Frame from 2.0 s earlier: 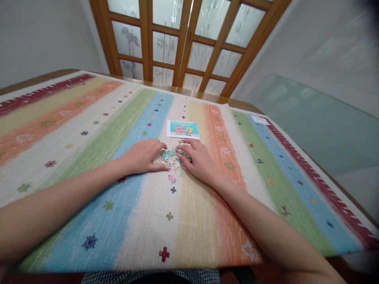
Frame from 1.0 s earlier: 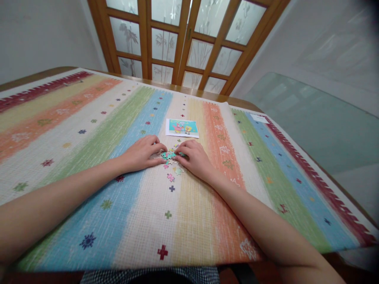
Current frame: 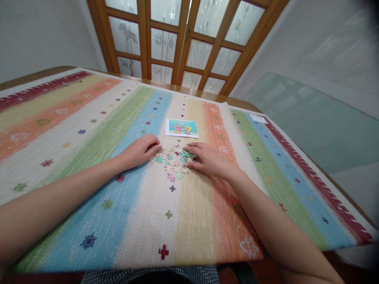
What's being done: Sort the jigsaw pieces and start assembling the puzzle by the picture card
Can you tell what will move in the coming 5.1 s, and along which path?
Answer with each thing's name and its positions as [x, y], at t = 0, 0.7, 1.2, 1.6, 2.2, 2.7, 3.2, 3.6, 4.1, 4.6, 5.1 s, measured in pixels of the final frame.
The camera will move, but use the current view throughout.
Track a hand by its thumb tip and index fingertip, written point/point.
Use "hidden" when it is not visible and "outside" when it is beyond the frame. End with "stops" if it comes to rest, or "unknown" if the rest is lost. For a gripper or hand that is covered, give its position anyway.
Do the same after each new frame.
pile of jigsaw pieces: [174, 161] [177, 161] [179, 161] [178, 161] [179, 163] [176, 164] [180, 168] [183, 166] [175, 162] [172, 161] [169, 161]
left hand: [161, 147]/[159, 150] [162, 149]/[162, 148] [161, 149]/[162, 149] [162, 150]/[163, 148] [168, 166]/[174, 160] [166, 157]/[168, 157] [172, 186]/[183, 164] [172, 168]/[177, 163] [167, 150]/[170, 151] [165, 155]/[169, 147] [158, 188]/[164, 151]
right hand: [185, 164]/[183, 150] [189, 156]/[190, 153] [191, 149]/[189, 143] [183, 149]/[181, 151] [184, 151]/[180, 151] [182, 152]/[176, 153] [186, 157]/[180, 157] [196, 172]/[191, 159] [187, 152]/[185, 154] [176, 152]/[167, 146] [174, 144]/[164, 139]

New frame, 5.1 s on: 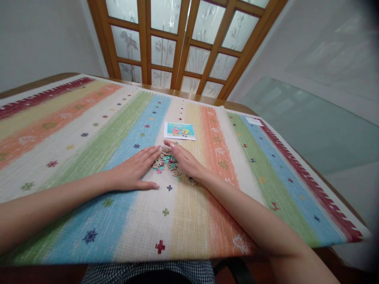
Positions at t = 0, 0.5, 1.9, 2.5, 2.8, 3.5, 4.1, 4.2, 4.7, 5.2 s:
cartoon picture card: [179, 131] [179, 131] [164, 126] [142, 123] stops
pile of jigsaw pieces: [167, 162] [176, 166] hidden hidden hidden [122, 143] stops
left hand: [156, 188]/[163, 152] [175, 161]/[177, 147] [154, 154]/[157, 146] [136, 145]/[142, 140] [137, 146]/[141, 141] [122, 127]/[130, 127] [166, 171]/[171, 151] [171, 175]/[174, 154] stops
right hand: [171, 145]/[162, 141] [194, 155]/[186, 149] [162, 134]/[159, 129] [149, 122]/[145, 122] [174, 166]/[167, 160] [124, 157]/[130, 144] [178, 173]/[179, 156] stops

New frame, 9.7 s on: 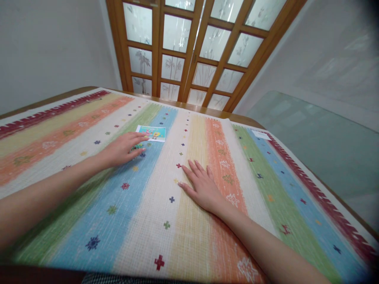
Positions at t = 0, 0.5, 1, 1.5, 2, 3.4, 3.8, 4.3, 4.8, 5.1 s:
pile of jigsaw pieces: [134, 148] [133, 153] [146, 160] [161, 164] [160, 163] [162, 162] stops
left hand: [145, 151]/[149, 141] [139, 159]/[143, 145] [152, 164]/[158, 153] [169, 170]/[171, 157] [170, 174]/[169, 155] [164, 164]/[168, 157] [164, 164]/[168, 158] [163, 165]/[170, 159] [165, 167]/[167, 164] [164, 167]/[167, 165]
right hand: [180, 185]/[182, 168] [181, 184]/[182, 167] [180, 185]/[182, 168] [181, 184]/[183, 166] [176, 168]/[171, 166] [185, 165]/[184, 163] [183, 167]/[179, 163] [186, 167]/[181, 162] [186, 167]/[183, 164] [186, 167]/[186, 165]

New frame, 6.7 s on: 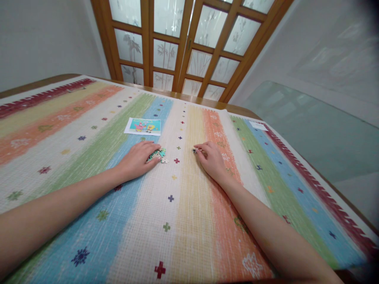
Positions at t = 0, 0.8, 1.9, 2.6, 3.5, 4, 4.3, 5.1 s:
pile of jigsaw pieces: [156, 155] [159, 156] [158, 158] [158, 156] [142, 150] [143, 150] [143, 150] [147, 153]
left hand: [160, 159]/[161, 149] [157, 156]/[164, 153] [162, 154]/[164, 153] [161, 146]/[159, 150] [164, 152]/[167, 156] [164, 151]/[165, 156] [164, 152]/[165, 156] [163, 163]/[164, 160]
right hand: [198, 150]/[194, 149] [198, 151]/[194, 150] [195, 151]/[192, 150] [196, 149]/[192, 148] [199, 148]/[197, 150] [201, 149]/[199, 150] [202, 152]/[197, 151] [188, 162]/[180, 155]

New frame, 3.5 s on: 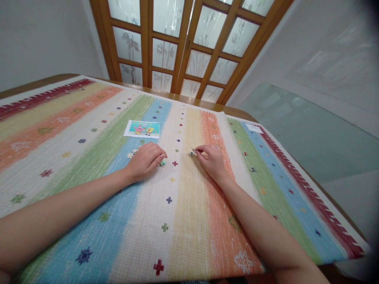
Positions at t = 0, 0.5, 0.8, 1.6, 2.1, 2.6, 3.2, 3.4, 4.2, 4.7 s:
pile of jigsaw pieces: [142, 153] [143, 154] [143, 154] [146, 156] [139, 153] [139, 153] [139, 153] [156, 159] [156, 159] [140, 153]
pale jigsaw piece: hidden hidden hidden hidden [168, 169] [183, 161] [199, 156] stops
small jigsaw piece: hidden hidden hidden hidden hidden hidden hidden hidden [159, 162] [167, 170]
left hand: [163, 156]/[165, 159] [162, 155]/[164, 159] [163, 155]/[164, 159] [162, 165]/[163, 163] [167, 167]/[165, 168] [165, 165]/[166, 165] [162, 164]/[164, 164] [160, 160]/[162, 159] [160, 161]/[157, 161] [166, 166]/[161, 170]
right hand: [196, 151]/[195, 152] [199, 151]/[197, 153] [199, 154]/[195, 153] [186, 165]/[178, 158] [171, 171]/[169, 170] [187, 161]/[185, 162] [204, 161]/[203, 163] [204, 157]/[201, 159] [197, 156]/[193, 154] [169, 173]/[167, 171]

